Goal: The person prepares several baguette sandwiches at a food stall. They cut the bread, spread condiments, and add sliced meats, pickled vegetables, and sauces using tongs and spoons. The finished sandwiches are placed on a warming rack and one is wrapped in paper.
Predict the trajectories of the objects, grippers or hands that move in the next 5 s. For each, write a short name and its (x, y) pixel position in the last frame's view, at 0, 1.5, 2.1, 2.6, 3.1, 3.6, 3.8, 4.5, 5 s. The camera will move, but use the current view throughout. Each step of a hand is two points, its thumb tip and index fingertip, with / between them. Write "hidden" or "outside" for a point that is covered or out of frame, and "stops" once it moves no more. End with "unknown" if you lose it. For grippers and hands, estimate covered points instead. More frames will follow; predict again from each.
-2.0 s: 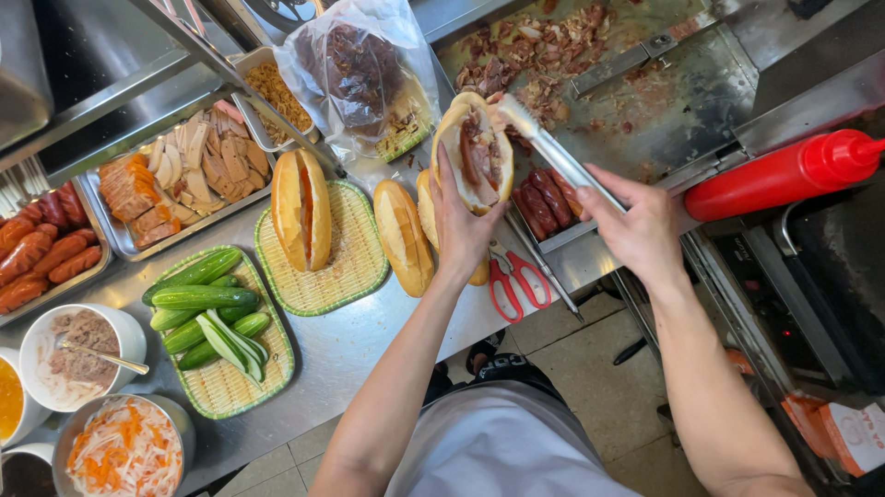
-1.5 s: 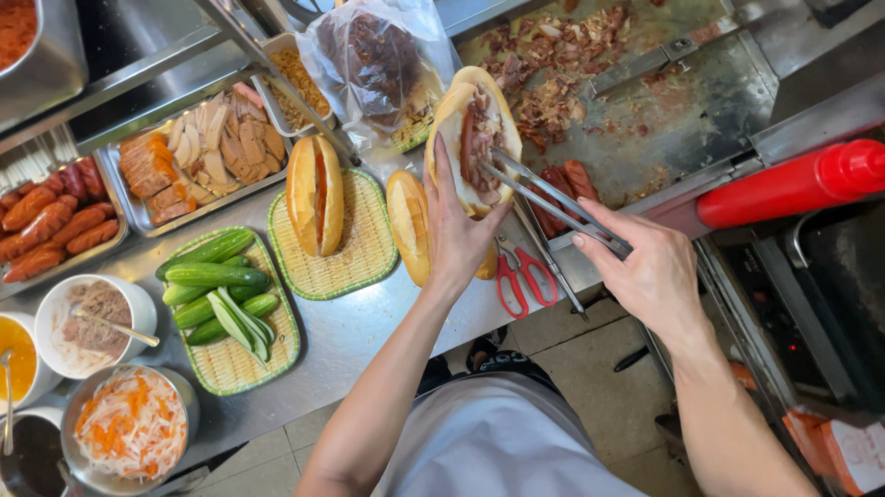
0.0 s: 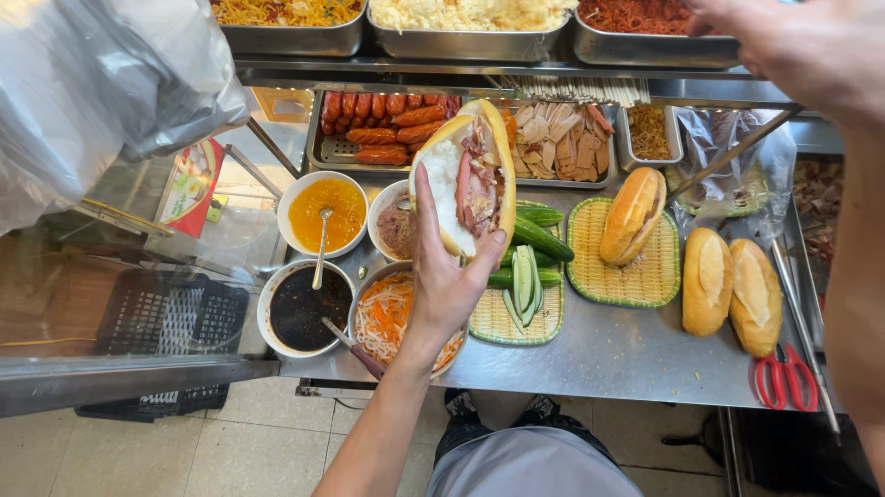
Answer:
baguette sandwich with meat and pickles: (465, 177) (370, 238) (376, 243) (395, 236) (410, 279) (339, 365) (323, 387) (311, 388) (346, 360)
metal tongs: hidden (487, 194) (460, 205) (426, 306) (478, 348) (495, 382) (467, 397) (399, 454) outside
left hand: (499, 235)/(415, 163) (404, 280)/(324, 234) (411, 283)/(331, 240) (436, 287)/(347, 239) (470, 328)/(367, 297) (411, 387)/(293, 394) (391, 406)/(272, 419) (372, 417)/(258, 403) (407, 390)/(287, 370)
right hand: (689, 64)/(693, 33) (504, 205)/(512, 186) (490, 215)/(492, 195) (516, 307)/(512, 271) (539, 310)/(534, 270) (531, 339)/(523, 303) (496, 357)/(490, 326) (477, 374)/(481, 345) (461, 406)/(467, 362)

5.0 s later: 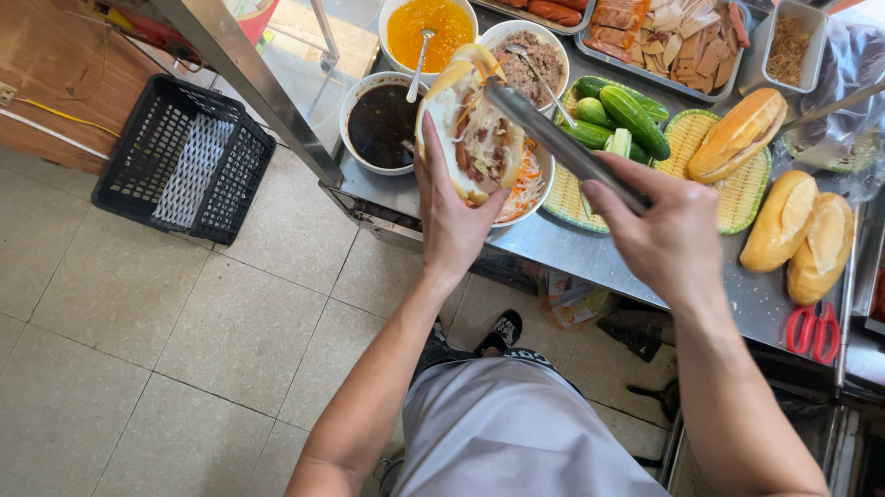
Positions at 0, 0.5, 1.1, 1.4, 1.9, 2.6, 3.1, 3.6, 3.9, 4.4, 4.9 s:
baguette sandwich with meat and pickles: (470, 131) (440, 113) (413, 137) (452, 117) (435, 124) (342, 190) (334, 196) (362, 137) (378, 111) (380, 121) (358, 126)
metal tongs: (564, 145) (558, 164) (575, 170) (618, 157) (538, 140) (512, 180) stops
sauce ladle with purple-brown handle: hidden hidden hidden hidden hidden (429, 135) (435, 93) (505, 76) (515, 122) (541, 67) (515, 107)
left hand: (508, 190)/(418, 115) (487, 174)/(387, 105) (459, 193)/(362, 130) (493, 176)/(403, 103) (480, 190)/(376, 126) (406, 245)/(300, 197) (401, 247)/(301, 196) (423, 182)/(321, 131) (441, 153)/(331, 99) (452, 190)/(331, 111) (424, 191)/(313, 118)
right hand: (590, 187)/(605, 151) (586, 208)/(601, 170) (603, 206)/(609, 182) (654, 199)/(654, 163) (573, 194)/(587, 158) (437, 152)/(446, 129) (478, 94)/(477, 84) (586, 82)/(578, 76) (607, 129)/(597, 126) (638, 113)/(634, 101) (611, 159)/(604, 146)

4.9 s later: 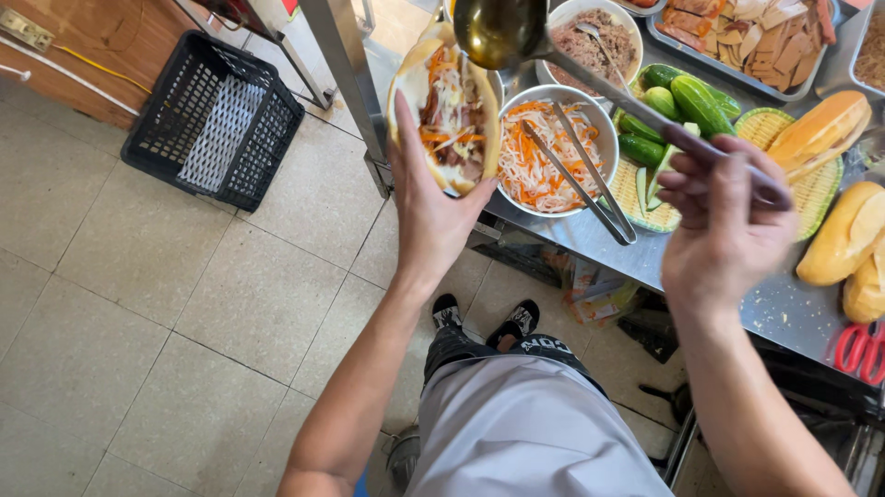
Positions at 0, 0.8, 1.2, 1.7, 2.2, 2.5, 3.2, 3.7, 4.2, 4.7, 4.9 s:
baguette sandwich with meat and pickles: (445, 110) (643, 183) outside outside outside outside outside outside hidden hidden hidden
split baguette with orange chili sauce: (816, 138) (816, 138) (816, 138) (816, 138) (816, 138) (816, 138) (816, 138) (816, 138) (816, 138) (793, 141) (817, 215)
sauce ladle with purple-brown handle: (622, 101) (359, 164) stops
left hand: (496, 184)/(393, 98) (621, 279)/(601, 175) outside outside outside outside outside outside outside (782, 148)/(787, 108) (809, 207)/(796, 175)
right hand: (726, 168)/(714, 151) (629, 242)/(634, 200) outside outside outside outside outside outside outside outside/(857, 320) (844, 263)/(844, 248)

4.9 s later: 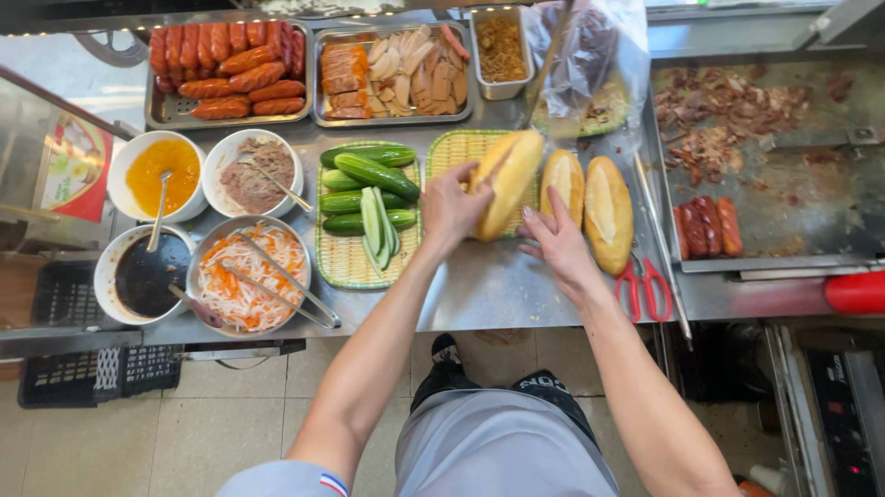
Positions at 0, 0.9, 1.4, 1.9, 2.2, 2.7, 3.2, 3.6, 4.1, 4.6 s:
split baguette with orange chili sauce: (505, 184) (205, 311) (136, 291) (260, 180) (285, 157) (301, 144) (306, 141) (305, 146) (303, 137) (208, 154)
metal tongs: (282, 280) (282, 280) (273, 274) (405, 76) (409, 71) (420, 85) (415, 94) (418, 89) (374, 135) (335, 104)
left hand: (487, 184)/(474, 161) (230, 376)/(143, 348) (164, 354)/(86, 314) (280, 233)/(220, 180) (306, 196)/(251, 146) (317, 183)/(269, 131) (322, 185)/(269, 124) (321, 190)/(269, 131) (324, 176)/(258, 120) (250, 188)/(158, 146)
right hand: (528, 216)/(546, 194) (224, 308)/(244, 255) (262, 310)/(272, 280) (401, 103)/(412, 92) (407, 92)/(407, 71) (428, 110)/(428, 77) (410, 114)/(415, 98) (411, 114)/(420, 86) (371, 150)/(376, 130) (348, 115)/(332, 96)

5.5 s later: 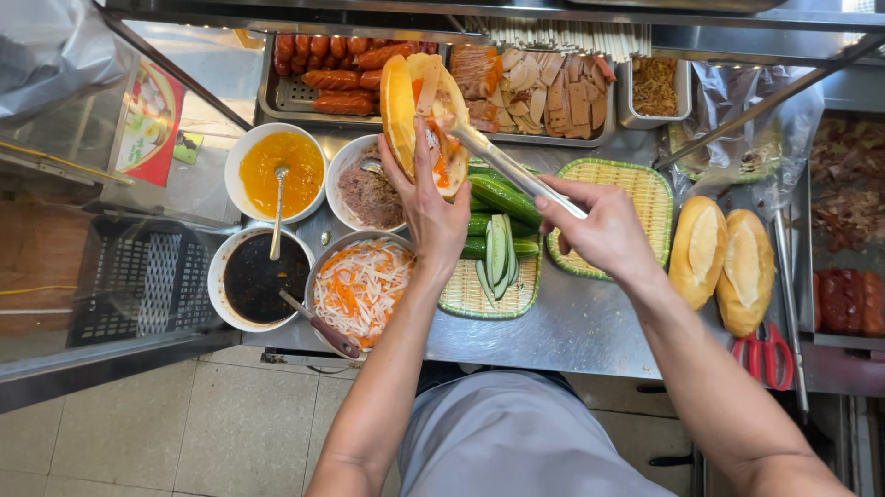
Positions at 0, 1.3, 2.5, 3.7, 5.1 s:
split baguette with orange chili sauce: (425, 124) (640, 154) outside outside outside
metal tongs: (514, 170) (780, 233) outside outside outside
left hand: (468, 185)/(414, 120) (648, 233)/(616, 144) outside outside (866, 259)/outside
right hand: (539, 199)/(536, 176) (771, 291)/(798, 272) outside outside outside

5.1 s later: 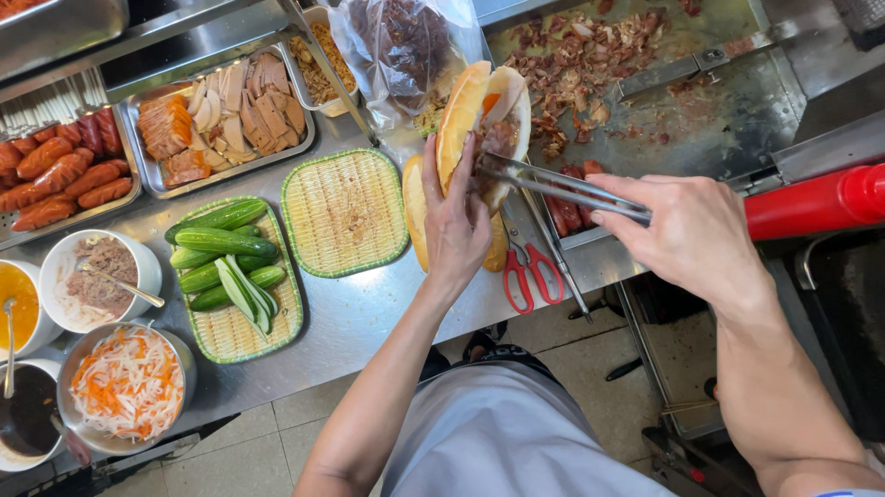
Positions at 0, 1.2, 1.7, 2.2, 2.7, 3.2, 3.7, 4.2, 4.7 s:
split baguette with orange chili sauce: (483, 135) (142, 292) outside outside outside outside outside outside outside
metal tongs: (564, 188) (241, 276) outside outside outside outside outside outside hidden
left hand: (469, 201)/(465, 136) (235, 341)/(94, 305) (31, 386)/outside outside (30, 332)/outside (70, 364)/outside (73, 376)/outside outside outside
right hand: (600, 214)/(596, 173) (288, 295)/(263, 252) outside outside outside (26, 323)/(25, 265) (29, 404)/(20, 349) outside unknown

